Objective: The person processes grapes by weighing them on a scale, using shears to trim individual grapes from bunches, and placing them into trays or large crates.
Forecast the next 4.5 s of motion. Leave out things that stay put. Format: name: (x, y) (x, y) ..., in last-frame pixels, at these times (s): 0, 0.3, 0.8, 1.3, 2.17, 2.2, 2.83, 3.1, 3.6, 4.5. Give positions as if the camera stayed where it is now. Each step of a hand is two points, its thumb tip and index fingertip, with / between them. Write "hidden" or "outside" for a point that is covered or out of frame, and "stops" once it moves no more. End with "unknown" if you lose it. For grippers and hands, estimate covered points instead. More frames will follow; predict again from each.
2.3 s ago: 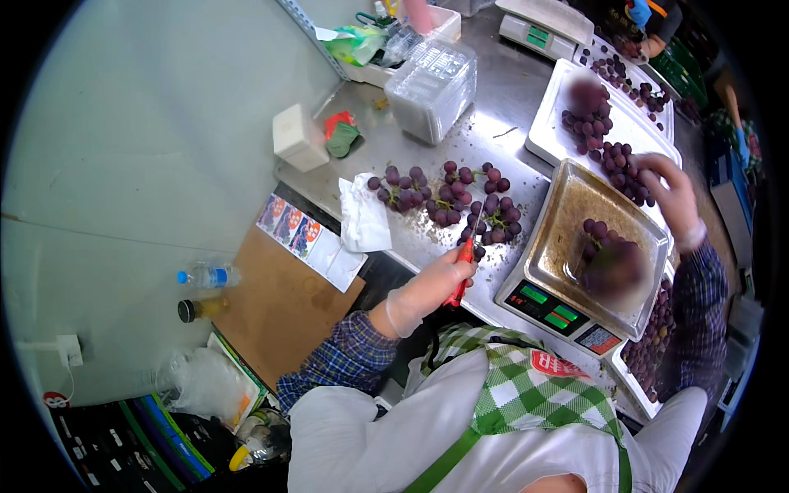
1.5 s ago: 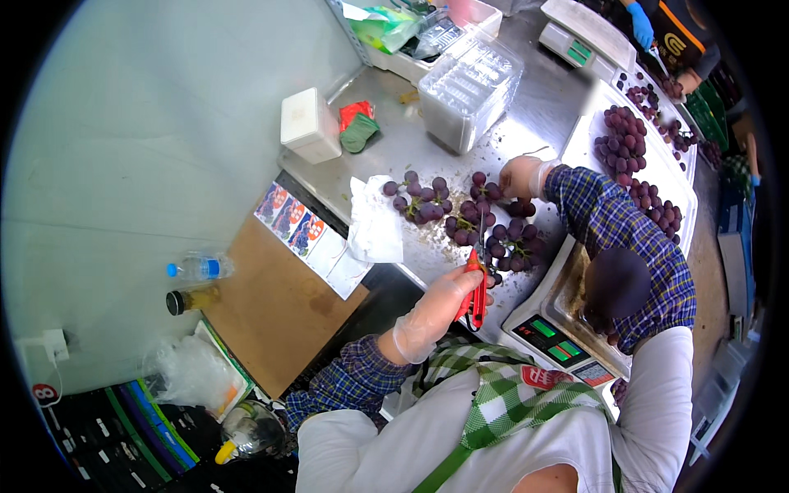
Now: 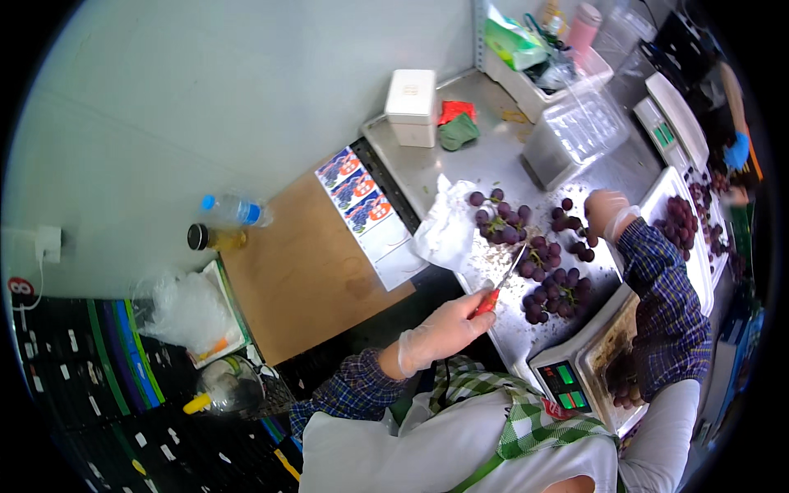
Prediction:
red-handled shears: (494, 293) (453, 245) (471, 229) (472, 225) (470, 226) (470, 227) (444, 232) (443, 204) (435, 200) (425, 235)
small grape sprig: hidden hidden hidden hidden hidden hidden (486, 192) (493, 191) (493, 177) hidden
left hand: (493, 318)/(493, 291) (451, 261)/(450, 261) (469, 239)/(465, 252) (468, 238)/(463, 250) (469, 237)/(462, 243) (469, 238)/(462, 243) (449, 241)/(453, 248) (457, 218)/(453, 209) (451, 216)/(446, 203) (436, 247)/(438, 240)
right hand: (596, 225)/(595, 218) (559, 191)/(549, 190) (518, 188)/(502, 186) (507, 202)/(491, 195) (502, 204)/(489, 194) (501, 204)/(489, 193) (496, 198)/(482, 186) (491, 183)/(480, 174) (483, 186)/(484, 173) (482, 222)/(494, 205)

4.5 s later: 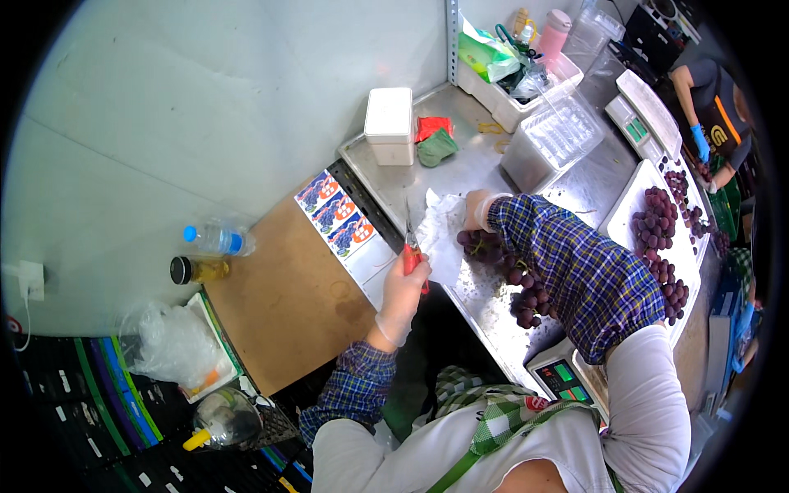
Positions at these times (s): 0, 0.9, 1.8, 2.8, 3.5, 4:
red-handled shears: (412, 253) (412, 260) (488, 346) (571, 413) (587, 431) (587, 431)
small grape sprig: hidden (467, 184) (598, 342) hidden hidden hidden
left hand: (424, 263)/(425, 256) (426, 271)/(429, 264) (495, 365)/(496, 343) (564, 430)/(573, 412) (579, 442)/(588, 425) (580, 442)/(589, 425)
right hand: (466, 234)/(476, 216) (463, 183)/(459, 172) (607, 329)/(590, 327) (632, 418)/(634, 402) (622, 420)/(626, 411) (631, 431)/(636, 423)

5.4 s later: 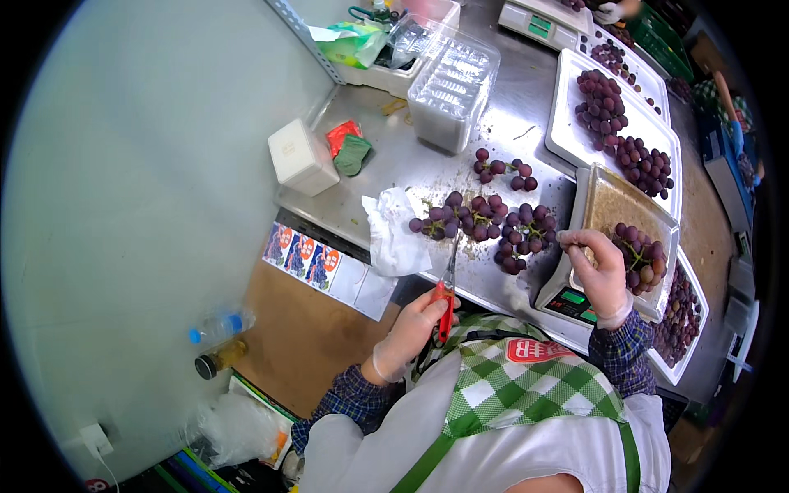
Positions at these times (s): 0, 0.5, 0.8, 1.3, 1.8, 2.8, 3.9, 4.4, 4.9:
red-handled shears: (446, 292) (442, 279) (431, 292) (423, 290) (430, 282) (434, 282) (438, 270) (439, 274) (405, 297)
left hand: (445, 300)/(457, 299) (437, 287)/(449, 289) (429, 302)/(440, 298) (421, 293)/(431, 293) (424, 285)/(438, 287) (420, 284)/(446, 285) (427, 270)/(453, 267) (435, 273)/(453, 277) (408, 307)/(408, 318)
right hand: (574, 253)/(567, 239) (555, 218)/(554, 207) (559, 221)/(556, 211) (514, 231)/(509, 223) (468, 202)/(467, 196) (472, 178)/(472, 171) (429, 203)/(434, 194) (432, 198)/(436, 191) (429, 189)/(436, 184)

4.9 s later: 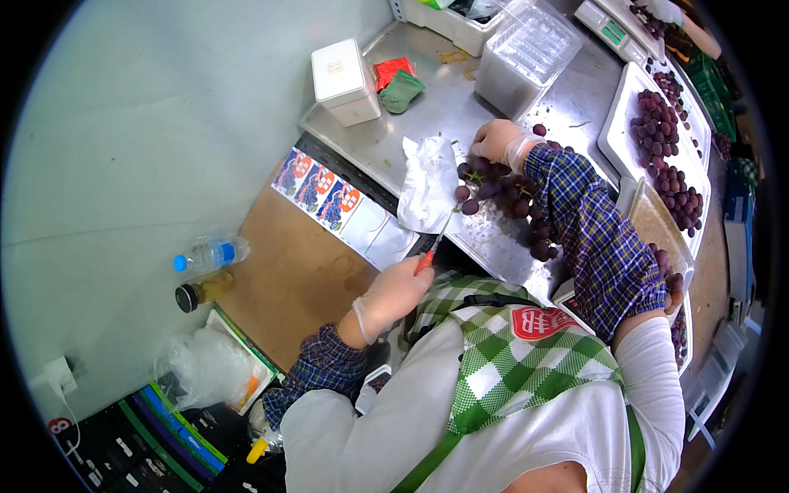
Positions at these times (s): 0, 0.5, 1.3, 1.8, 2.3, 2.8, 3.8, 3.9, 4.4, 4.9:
red-handled shears: (428, 258) (435, 252) (444, 261) (454, 297) (523, 342) (582, 354) (547, 310) (545, 308) (530, 297) (509, 301)
small grape sprig: hidden hidden hidden (485, 237) (538, 309) (610, 353) hidden hidden hidden hidden
left hand: (431, 270)/(426, 280) (435, 264)/(428, 274) (435, 262)/(441, 272) (442, 303)/(445, 305) (488, 352)/(503, 318) (546, 360)/(558, 327) (526, 314)/(530, 299) (524, 312)/(528, 298) (507, 301)/(515, 283) (488, 305)/(490, 283)
right hand: (473, 148)/(479, 144) (496, 150)/(495, 144) (507, 230)/(498, 228) (500, 213)/(465, 226) (538, 290)/(523, 290) (621, 339)/(612, 329) (616, 265)/(616, 250) (615, 263)/(616, 249) (669, 253)/(671, 244) (675, 308)/(674, 299)

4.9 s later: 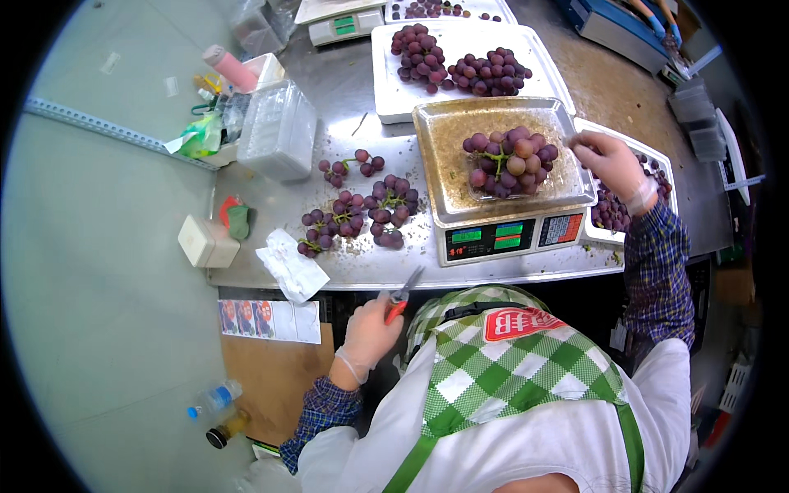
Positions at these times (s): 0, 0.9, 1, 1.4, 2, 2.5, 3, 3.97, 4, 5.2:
red-handled shears: (398, 303) (425, 264) (421, 271) stops
clear plastic punnet of grapes: (510, 163) (510, 163) (510, 163) (510, 163) (515, 161) (509, 171) (512, 176) (516, 158) (519, 158) (627, 126)
left hand: (400, 317)/(390, 300) (429, 272)/(404, 254) (426, 269)/(402, 252) (459, 199)/(449, 183) (472, 180)/(463, 163) (451, 179)/(452, 170) (463, 178)/(460, 180) (448, 167)/(450, 166) (449, 166)/(452, 165) (600, 107)/(596, 111)
right hand: (578, 151)/(573, 144) (605, 178)/(597, 174) (606, 181)/(598, 175) (583, 178)/(574, 173) (582, 168)/(572, 165) (562, 168)/(554, 161) (557, 174)/(551, 170) (544, 163)/(543, 160) (545, 163)/(543, 160) (642, 140)/(642, 141)

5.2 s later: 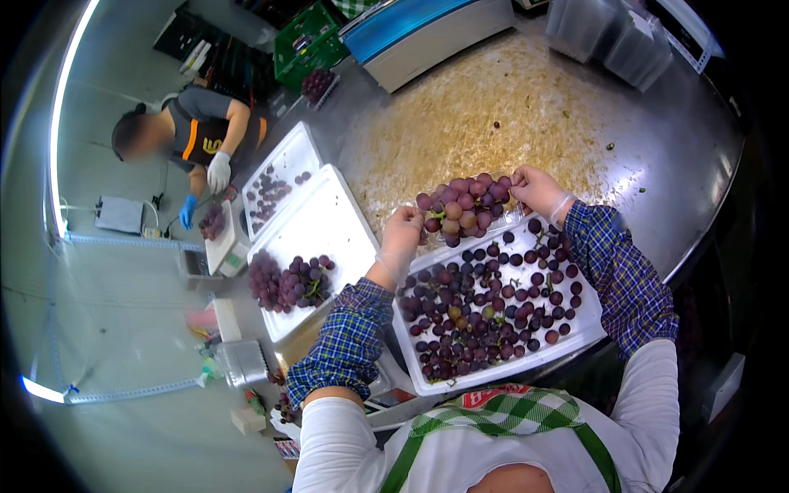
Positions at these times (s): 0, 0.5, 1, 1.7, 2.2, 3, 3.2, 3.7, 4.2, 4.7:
clear plastic punnet of grapes: (465, 207) (468, 153) (461, 120) (459, 104) stops
green grape leaf: hidden hidden hidden hidden hidden (574, 385) (574, 385) (586, 382) (587, 409) hidden
left hand: (421, 211)/(423, 216) (430, 161)/(430, 166) (429, 129)/(433, 134) (382, 259)/(390, 250) (442, 406)/(455, 396) (436, 444)/(449, 439) (464, 447)/(477, 441) (582, 396)/(580, 390) (582, 398)/(588, 390) (265, 392)/(266, 387)
right hand: (510, 190)/(513, 188) (505, 138)/(506, 133) (494, 103)/(496, 102) (526, 103)/(520, 103) (571, 247)/(561, 233) (614, 422)/(618, 416) (626, 432)/(631, 422) (611, 481)/(617, 470) (618, 435)/(620, 422) (605, 360)/(601, 350)

